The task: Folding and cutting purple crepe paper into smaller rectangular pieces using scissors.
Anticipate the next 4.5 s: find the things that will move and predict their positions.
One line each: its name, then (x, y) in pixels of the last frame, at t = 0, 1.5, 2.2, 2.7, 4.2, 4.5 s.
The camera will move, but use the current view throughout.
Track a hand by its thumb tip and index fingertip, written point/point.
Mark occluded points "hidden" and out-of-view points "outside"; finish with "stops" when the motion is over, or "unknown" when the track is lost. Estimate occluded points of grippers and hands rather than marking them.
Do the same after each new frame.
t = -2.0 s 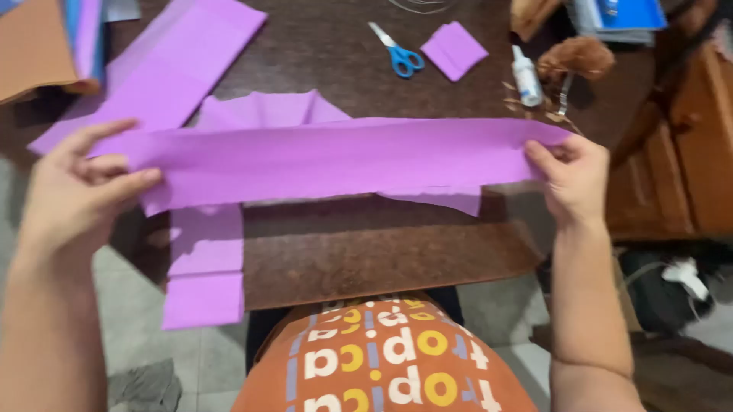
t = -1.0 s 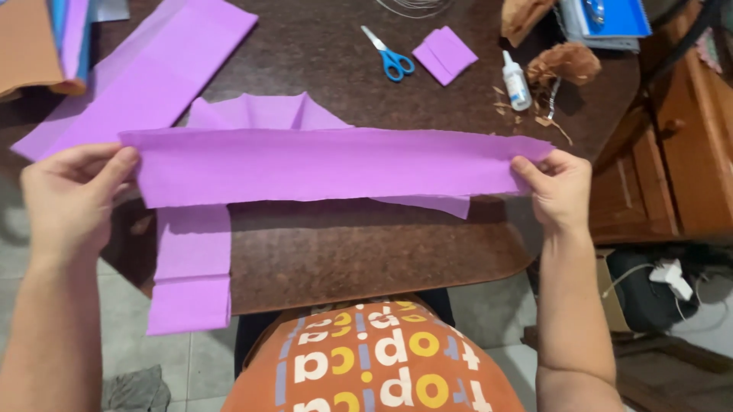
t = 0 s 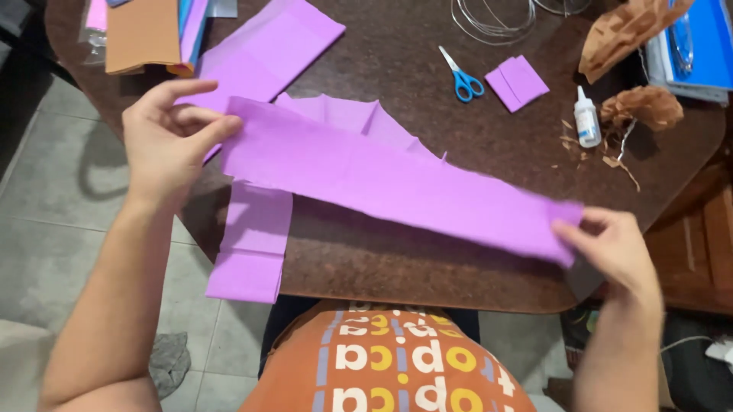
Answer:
smooth purple crepe paper strip: (395, 185) (439, 152) (446, 164) (452, 170) (467, 193) (468, 196)
blue-handled scissors: (460, 77) (463, 97) (548, 201) (532, 196) (517, 193) (526, 174)
left hand: (242, 121)/(219, 85) (471, 97)/(470, 84) (475, 107)/(472, 100) (478, 133)/(484, 122) (490, 184)/(499, 177) (487, 178)/(492, 171)
right hand: (554, 227)/(555, 213) (472, 120)/(478, 111) (595, 234)/(528, 254) (577, 222)/(516, 248) (552, 215)/(507, 245) (552, 187)/(516, 218)

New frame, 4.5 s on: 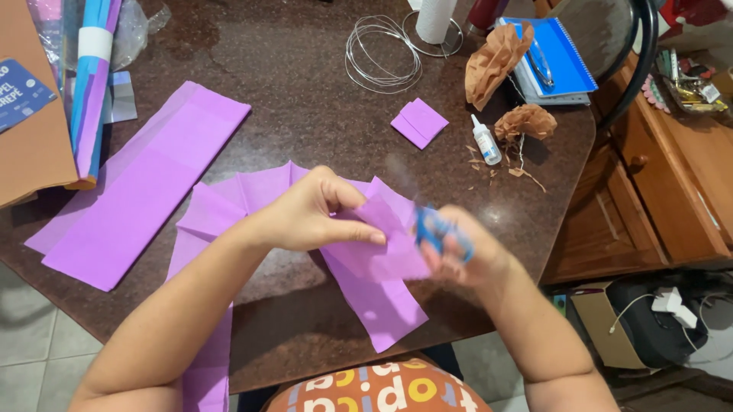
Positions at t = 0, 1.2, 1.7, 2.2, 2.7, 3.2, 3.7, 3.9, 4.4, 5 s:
smooth purple crepe paper strip: (372, 261) (254, 222) (310, 278) (316, 277) (331, 293) (321, 294) (337, 300) (338, 298) (304, 255) (301, 256)
blue-handled scissors: (426, 220) (376, 146) stops
left hand: (385, 240)/(387, 233) (82, 153)/(68, 148) (150, 267)/(125, 260) (158, 260)/(151, 246) (164, 266)/(163, 253) (306, 237)/(322, 249) (349, 276)/(347, 267) (339, 264)/(339, 258) (277, 235)/(269, 228) (205, 243)/(183, 230)
right hand: (444, 233)/(430, 260) (418, 277)/(427, 266) (472, 286)/(470, 263) (483, 298)/(472, 288) (498, 308)/(491, 311) (361, 288)/(350, 281) (347, 280)/(350, 238) (339, 272)/(359, 225) (363, 313)/(367, 296) (387, 276)/(397, 216)

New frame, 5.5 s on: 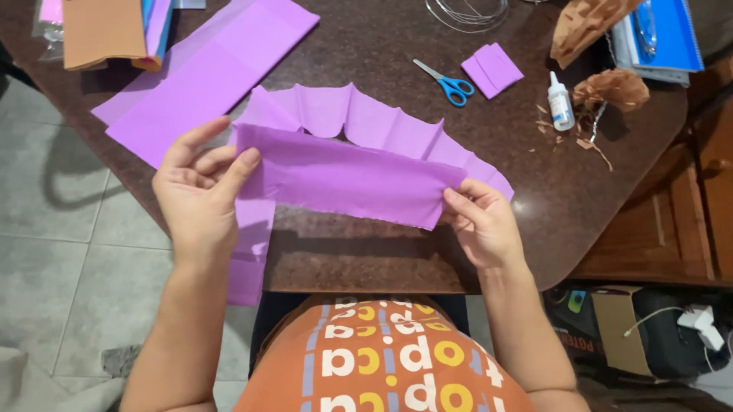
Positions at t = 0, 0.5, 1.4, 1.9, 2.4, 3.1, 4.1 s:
smooth purple crepe paper strip: (346, 180) (401, 215) (388, 204) (400, 215) (408, 226) (415, 234) (418, 255)
blue-handled scissors: (446, 84) (446, 84) (531, 145) (503, 232) (486, 232) (479, 247) (452, 238)
left hand: (254, 151)/(217, 116) (417, 200)/(417, 178) (381, 177)/(385, 174) (408, 189)/(408, 183) (425, 206)/(420, 198) (428, 232)/(430, 214) (448, 255)/(441, 251)
right hand: (444, 189)/(442, 185) (411, 181)/(404, 160) (577, 161)/(522, 202) (571, 256)/(523, 284) (538, 250)/(494, 280) (516, 271)/(497, 290) (490, 256)/(475, 281)

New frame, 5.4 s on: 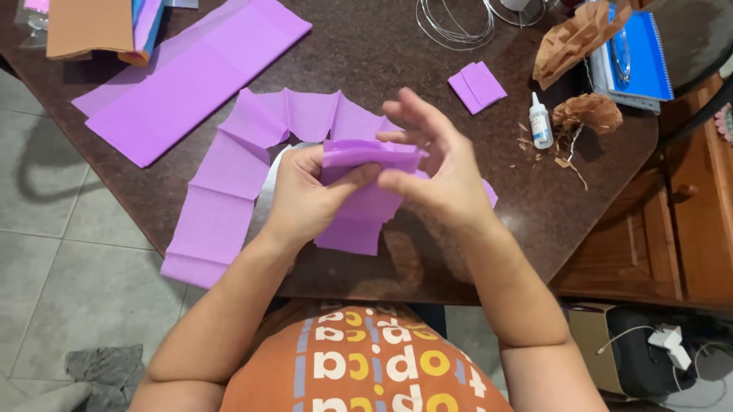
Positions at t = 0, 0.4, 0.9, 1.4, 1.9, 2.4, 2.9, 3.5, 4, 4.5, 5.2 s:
smooth purple crepe paper strip: (361, 195) (362, 193) (368, 196) (398, 146) (368, 192) (369, 193) (361, 193) (345, 196) (352, 195) (356, 215) (329, 244)
long creased purple crepe paper strip: (257, 119) (257, 119) (257, 119) (257, 119) (257, 119) (257, 119) (257, 119) (317, 71) (351, 42) stops
blue-handled scissors: hidden hidden hidden (447, 158) (447, 158) (447, 158) (447, 158) (447, 158) (447, 158) (458, 154) (508, 166)
left hand: (386, 168)/(381, 151) (378, 168)/(373, 156) (389, 169)/(382, 162) (383, 215)/(366, 149) (370, 228)/(371, 172) (365, 219)/(374, 160) (357, 207)/(354, 155) (333, 211)/(330, 156) (342, 208)/(340, 155) (347, 230)/(340, 164) (314, 262)/(320, 179)
right hand: (373, 184)/(403, 92) (405, 176)/(437, 156) (382, 160)/(392, 155) (437, 60)/(445, 60) (399, 192)/(399, 201) (384, 235)/(377, 231) (439, 171)/(410, 148) (320, 140)/(311, 107) (383, 150)/(359, 146) (461, 175)/(470, 172) (491, 193)/(498, 193)

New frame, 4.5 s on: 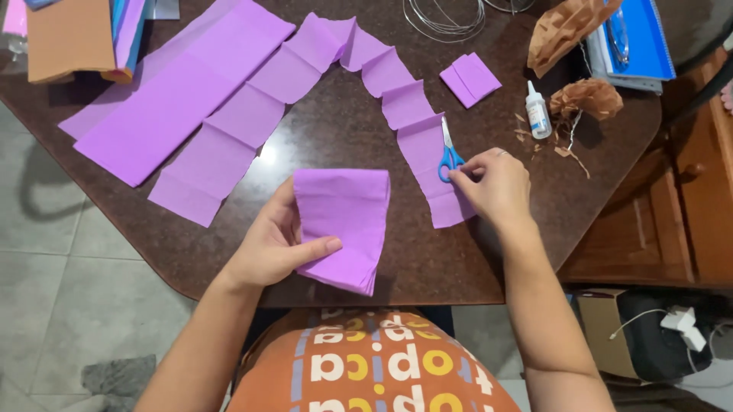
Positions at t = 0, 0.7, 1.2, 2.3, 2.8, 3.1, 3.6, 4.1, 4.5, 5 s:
smooth purple crepe paper strip: (344, 227) (319, 261) (332, 273) (350, 310) (347, 313) (351, 327) (359, 335) (367, 337) (380, 326) (375, 329)
blue-handled scissors: (449, 154) (496, 169) (457, 298) (443, 309) (434, 312) (435, 314) (430, 327) (426, 326) (442, 312) (433, 316)
left hand: (336, 242)/(324, 175) (302, 278)/(304, 193) (309, 290)/(320, 207) (327, 319)/(355, 283) (326, 321)/(337, 303) (332, 334)/(349, 317) (340, 337)/(373, 325) (348, 337)/(385, 328) (343, 329)/(366, 303) (344, 332)/(368, 314)
right hand: (453, 175)/(463, 171) (482, 196)/(489, 195) (519, 322)/(423, 319) (491, 333)/(470, 363) (485, 342)/(470, 363) (491, 336)/(466, 365) (485, 342)/(455, 373) (477, 355)/(454, 376) (489, 346)/(454, 355) (482, 345)/(463, 364)

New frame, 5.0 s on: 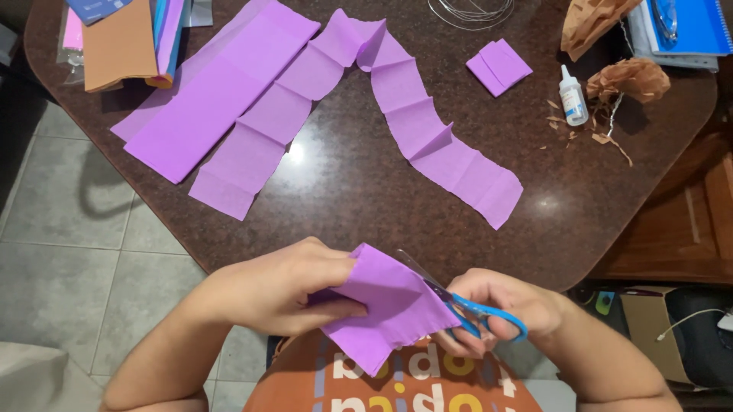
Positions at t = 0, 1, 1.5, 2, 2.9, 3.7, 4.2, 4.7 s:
smooth purple crepe paper strip: (389, 307) (387, 318) (357, 231) (409, 224) (563, 211) (561, 218) stops
long creased purple crepe paper strip: (354, 38) (354, 38) (354, 38) (354, 38) (354, 38) (340, 42) (357, 97) (386, 213)
blue-handled scissors: (450, 299) (442, 258) (406, 208) (406, 208) (406, 208) (406, 208) (406, 208) hidden
left hand: (361, 312)/(385, 296) (364, 324)/(409, 318) (344, 244)/(344, 152) (389, 259)/(377, 201) (337, 225)/(341, 207) (233, 204)/(237, 200) (257, 297)/(277, 292) unknown
right hand: (500, 326)/(483, 348) (478, 288)/(465, 311) (400, 244)/(405, 209) (424, 209)/(426, 204) (572, 231)/(583, 197) (509, 196)/(517, 175) (581, 98)/(582, 93) outside

